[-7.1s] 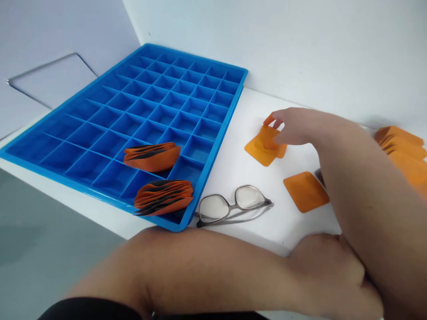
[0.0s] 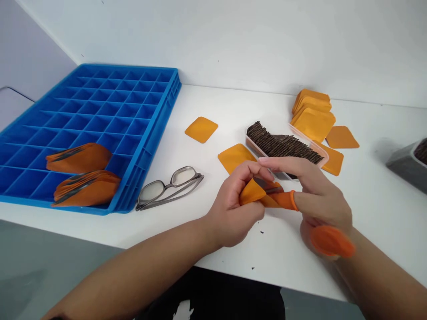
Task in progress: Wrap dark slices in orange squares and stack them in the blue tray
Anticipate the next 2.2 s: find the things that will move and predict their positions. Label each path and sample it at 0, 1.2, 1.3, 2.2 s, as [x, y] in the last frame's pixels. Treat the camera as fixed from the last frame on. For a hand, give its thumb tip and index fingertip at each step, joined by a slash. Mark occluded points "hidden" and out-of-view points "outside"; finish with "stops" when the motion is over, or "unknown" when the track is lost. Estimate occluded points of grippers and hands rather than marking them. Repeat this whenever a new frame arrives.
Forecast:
orange square pouch: [258, 193] [265, 207] [270, 215] [266, 201]
left hand: [258, 214]/[270, 185] [268, 216]/[276, 199] [269, 223]/[282, 207] [271, 219]/[278, 191]
right hand: [298, 225]/[271, 211] [315, 127]/[290, 131] [295, 128]/[283, 134] [297, 141]/[287, 128]

